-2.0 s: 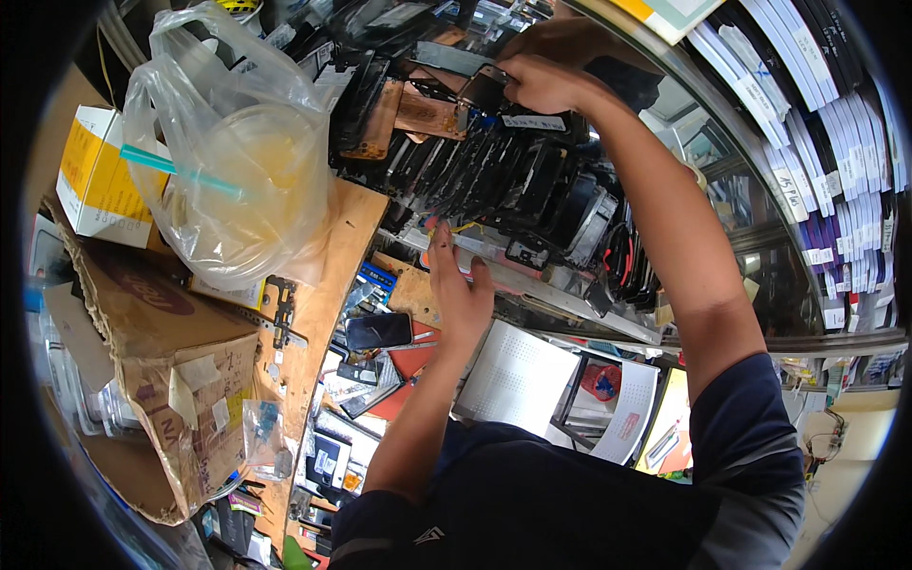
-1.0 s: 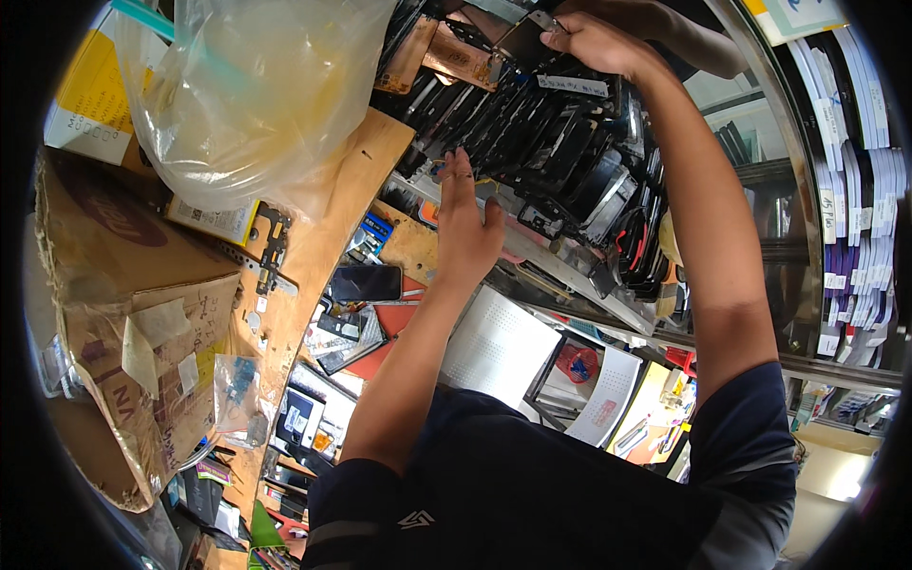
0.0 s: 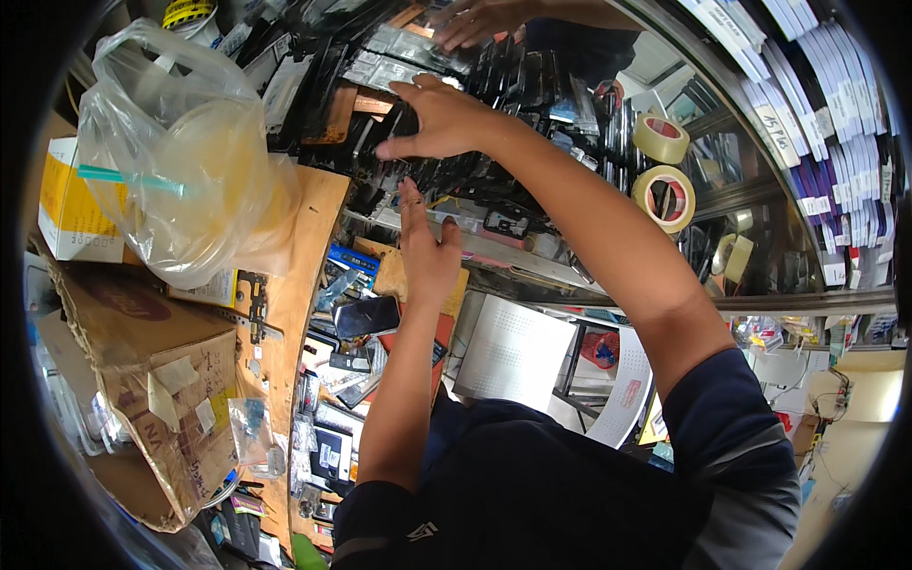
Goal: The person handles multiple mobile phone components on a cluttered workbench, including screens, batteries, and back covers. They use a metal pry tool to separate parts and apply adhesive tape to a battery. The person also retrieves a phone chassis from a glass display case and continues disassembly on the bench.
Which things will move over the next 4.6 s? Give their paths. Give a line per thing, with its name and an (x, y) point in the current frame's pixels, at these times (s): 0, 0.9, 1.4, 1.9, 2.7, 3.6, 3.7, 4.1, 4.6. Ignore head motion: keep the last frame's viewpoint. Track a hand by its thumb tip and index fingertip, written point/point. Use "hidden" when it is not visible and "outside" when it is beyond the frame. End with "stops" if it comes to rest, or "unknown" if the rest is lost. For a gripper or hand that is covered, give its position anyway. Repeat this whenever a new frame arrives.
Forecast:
bunch of salvaged phone screens: (413, 164) (439, 118) (434, 119) (435, 116) (461, 116) (452, 118) stops
bunch of black phone screens: (508, 151) (511, 152) (507, 138) (518, 143) (532, 150) (525, 145) (525, 145) (538, 148) (542, 137)
left hand: (445, 223)/(407, 181) (434, 164)/(430, 154) (428, 179)/(427, 172) (441, 174)/(424, 167) (461, 192)/(476, 143) (457, 181)/(464, 145) (458, 182)/(465, 146) (459, 181)/(468, 145) (459, 177)/(467, 137)
right hand: (392, 146)/(405, 86) (512, 202)/(522, 166) (477, 156)/(520, 111) (486, 160)/(532, 119) (480, 205)/(491, 151) (510, 195)/(507, 176) (511, 194)/(509, 174) (477, 210)/(479, 187) (512, 188)/(509, 175)

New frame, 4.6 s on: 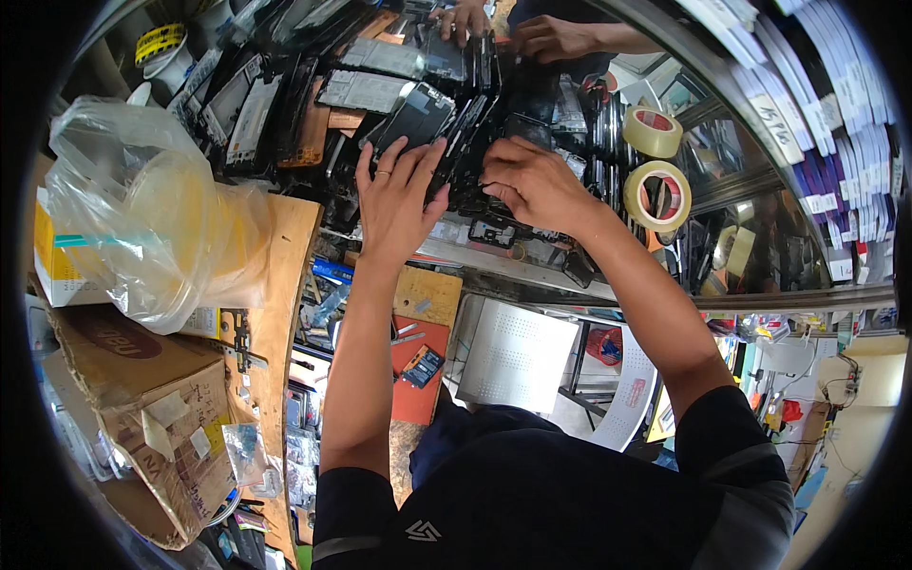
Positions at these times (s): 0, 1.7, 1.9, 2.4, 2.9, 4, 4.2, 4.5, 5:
phone screen assembly with yellow sticker: hidden (518, 281) (569, 335) (672, 393) (687, 393) (508, 391) (524, 388) (468, 437) (424, 477)
bunch of black phone screens: (524, 140) (543, 178) (543, 178) (543, 178) (543, 178) (543, 178) hidden hidden hidden
left hand: (440, 187)/(446, 145) (513, 325)/(498, 308) (547, 370)/(534, 358) (643, 423)/(638, 401) (651, 417)/(648, 387) (498, 467)/(478, 462) (487, 497)/(469, 486) (439, 504)/(423, 494) (415, 493)/(418, 490)
right hand: (496, 194)/(493, 181) (609, 298)/(588, 286) (646, 346)/(624, 335) (700, 381)/(684, 373) (711, 389)/(699, 379) (550, 377)/(545, 378) (544, 378)/(542, 380) (496, 414)/(495, 417) (437, 384)/(424, 370)

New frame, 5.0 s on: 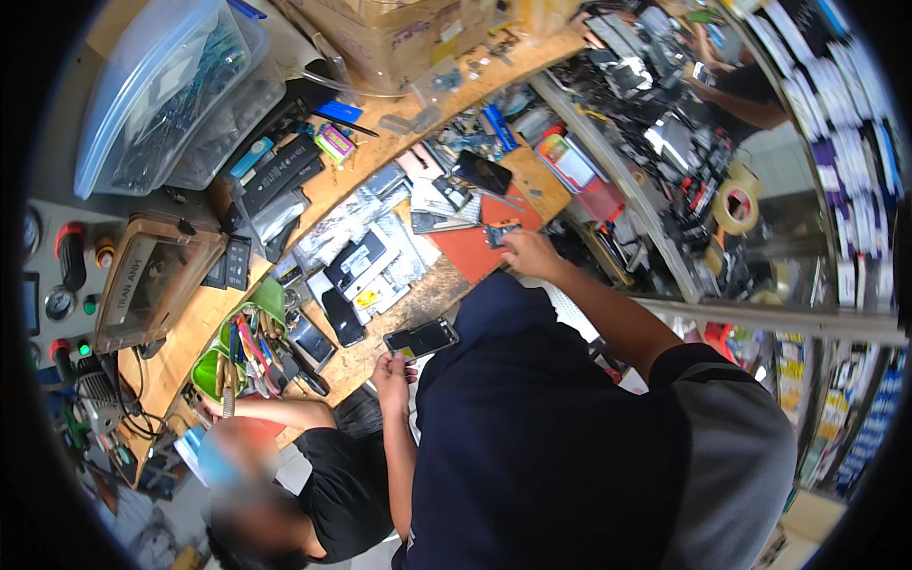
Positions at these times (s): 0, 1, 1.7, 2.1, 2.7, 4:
phone screen assembly with yellow sticker: (422, 339) (476, 252) (474, 246) (473, 253) stops
black and orange phone battery: (500, 235) (471, 173) stops
small dark blade: hidden hidden hidden (500, 281) (483, 228) (528, 205)
left hand: (398, 352)/(401, 352) (488, 256)/(479, 250) (471, 262)/(470, 255) (503, 282)/(498, 282) (466, 255)/(465, 257) (484, 263)/(484, 261)
right hand: (502, 260)/(500, 243) (514, 188)/(515, 179) (521, 199)/(523, 195) (515, 272)/(511, 268) (494, 220)/(494, 217) (528, 203)/(528, 200)

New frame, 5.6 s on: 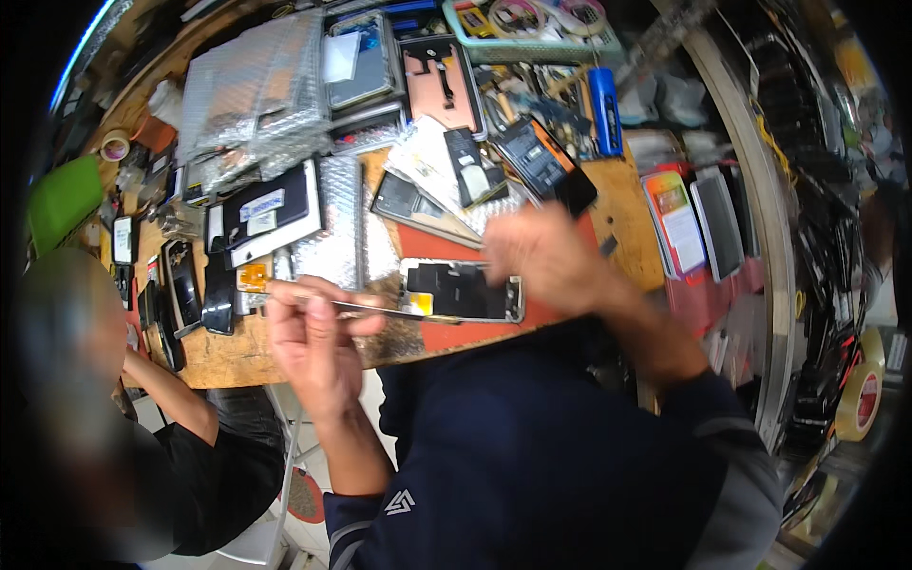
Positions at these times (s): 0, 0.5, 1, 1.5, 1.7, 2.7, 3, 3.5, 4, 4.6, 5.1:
metal pry tool: (356, 306) (429, 251) (191, 153) (178, 163) (171, 176) (560, 247) (532, 245) (531, 244) (535, 239) stops
left hand: (321, 296)/(317, 293) (366, 312)/(372, 315) (349, 308)/(356, 323) (347, 309)/(353, 323) (346, 309)/(353, 323) (498, 327)/(478, 260) (497, 322)/(476, 259) (495, 319)/(478, 260) stops
right hand: (480, 257)/(487, 262) (360, 277)/(375, 286) (161, 163)/(175, 154) (161, 187)/(161, 184) (161, 194)/(162, 191) (549, 246)/(545, 243) (528, 248)/(525, 247) stops

